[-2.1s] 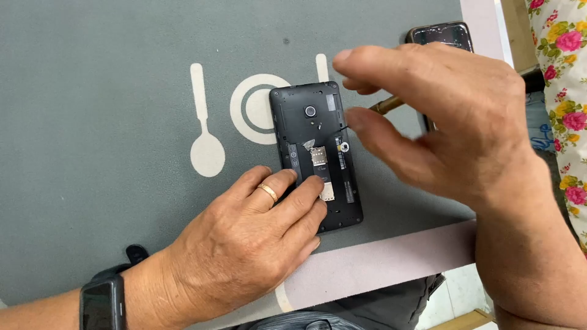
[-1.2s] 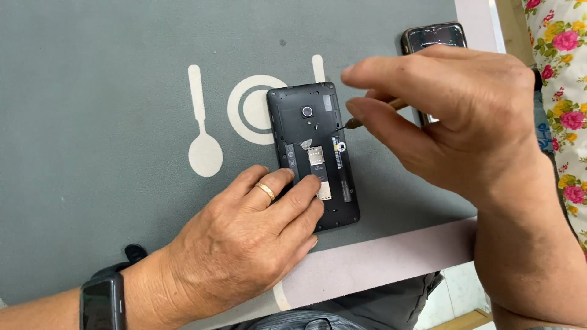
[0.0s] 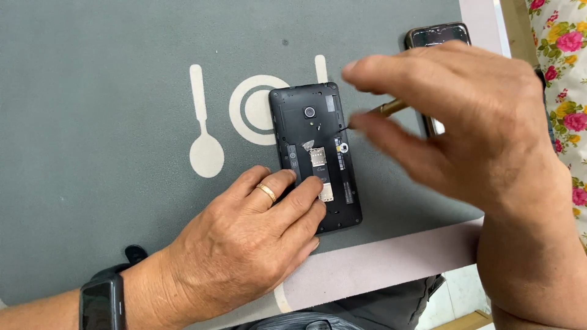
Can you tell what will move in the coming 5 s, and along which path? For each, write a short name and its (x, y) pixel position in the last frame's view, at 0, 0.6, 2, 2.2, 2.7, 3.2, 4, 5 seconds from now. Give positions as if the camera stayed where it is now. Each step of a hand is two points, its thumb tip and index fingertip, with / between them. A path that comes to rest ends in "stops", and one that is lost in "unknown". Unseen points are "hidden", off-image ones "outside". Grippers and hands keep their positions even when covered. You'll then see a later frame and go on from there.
gold precision screwdriver: (387, 109) (370, 110) (367, 111) (371, 110) (367, 111) (375, 106) (369, 111) (384, 108)
left hand: (317, 225)/(316, 207) (312, 227)/(314, 205) (300, 214)/(308, 207) stops
right hand: (348, 100)/(357, 74) (371, 105)/(328, 98) (391, 86)/(344, 69) (348, 83)/(354, 71) (371, 85)/(346, 85) (357, 110)/(353, 73) (390, 90)/(341, 76) (342, 123)/(355, 68)

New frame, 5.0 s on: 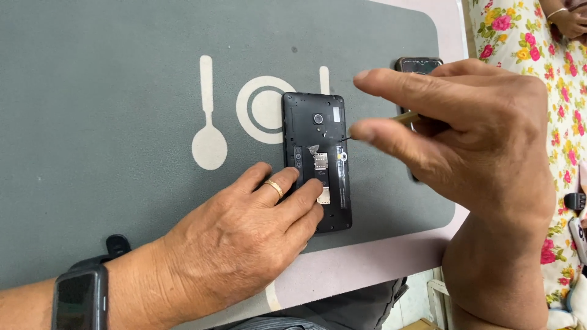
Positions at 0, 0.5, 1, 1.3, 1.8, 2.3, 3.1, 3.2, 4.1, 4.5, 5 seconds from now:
gold precision screwdriver: (393, 121) (382, 124) (381, 126) (381, 128) (382, 128) (380, 126) (386, 125) (387, 126) (381, 130) stops
right hand: (352, 130)/(369, 83) (404, 99)/(378, 86) (387, 91)/(376, 92) (409, 109)/(368, 101) (400, 118)/(384, 111) (406, 115)/(366, 95) (379, 114)/(359, 97) (374, 108)/(365, 101) (386, 124)/(362, 111) (386, 120)/(369, 88) (376, 100)/(375, 92)

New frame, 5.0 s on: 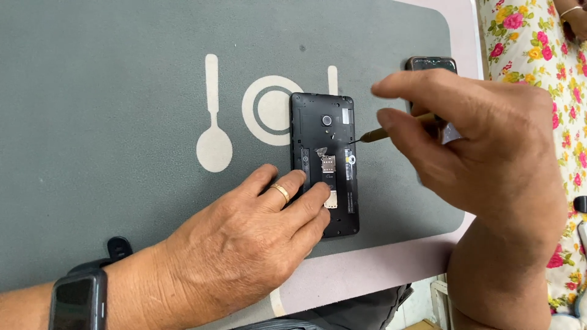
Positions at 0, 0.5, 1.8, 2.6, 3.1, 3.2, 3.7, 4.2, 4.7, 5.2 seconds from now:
right hand: (387, 101)/(386, 93) (382, 100)/(385, 94) (387, 103)/(385, 96) (389, 104)/(385, 99) (423, 120)/(388, 79) (408, 109)/(385, 77) (395, 125)/(376, 114) (378, 117)/(383, 96) (375, 113)/(384, 96) (395, 118)/(380, 100)

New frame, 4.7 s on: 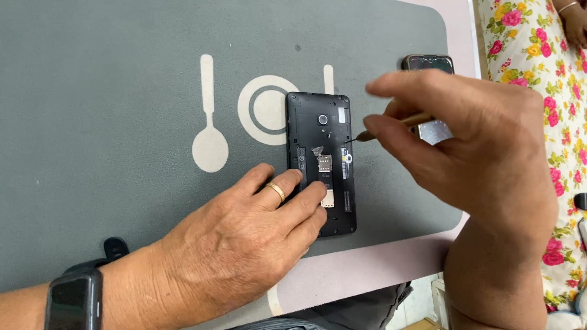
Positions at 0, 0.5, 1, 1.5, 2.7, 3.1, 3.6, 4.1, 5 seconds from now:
gold precision screwdriver: (390, 127) (390, 130) (390, 128) (391, 126) (392, 126) (392, 127) (375, 129) (348, 128) (347, 125)
left hand: (303, 217)/(314, 208) (305, 215)/(313, 210) (305, 214)/(313, 209) (305, 214)/(313, 210) (311, 217)/(312, 211) (313, 219)/(313, 211) (299, 214)/(308, 215) (305, 237)/(317, 214) (310, 233)/(313, 218)
right hand: (371, 111)/(379, 94) (391, 116)/(376, 98) (387, 114)/(380, 96) (381, 110)/(379, 94) (395, 107)/(379, 88) (390, 106)/(372, 96) (374, 96)/(370, 90) (362, 74)/(342, 101) (329, 92)/(328, 84)

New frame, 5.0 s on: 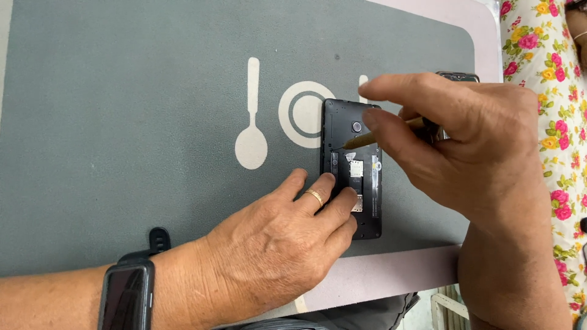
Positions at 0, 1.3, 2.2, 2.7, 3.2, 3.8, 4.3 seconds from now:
right hand: (369, 101)/(372, 94) (374, 106)/(358, 93) (375, 110)/(373, 88) (362, 122)/(397, 61) (376, 106)/(371, 96) (393, 139)/(352, 135) (382, 137)/(356, 135)

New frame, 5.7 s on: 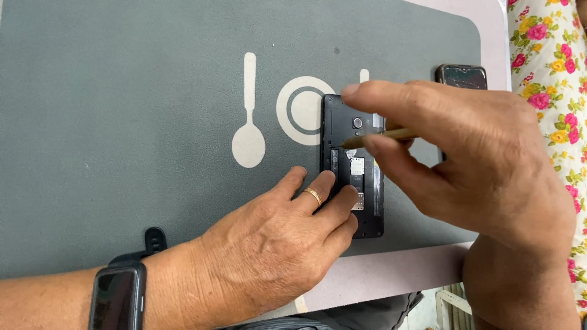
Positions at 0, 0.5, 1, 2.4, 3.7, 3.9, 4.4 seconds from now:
right hand: (370, 128)/(356, 104) (380, 136)/(352, 89) (367, 129)/(364, 83) (357, 109)/(371, 79) (361, 127)/(361, 92) (368, 132)/(360, 103) (354, 117)/(367, 92)

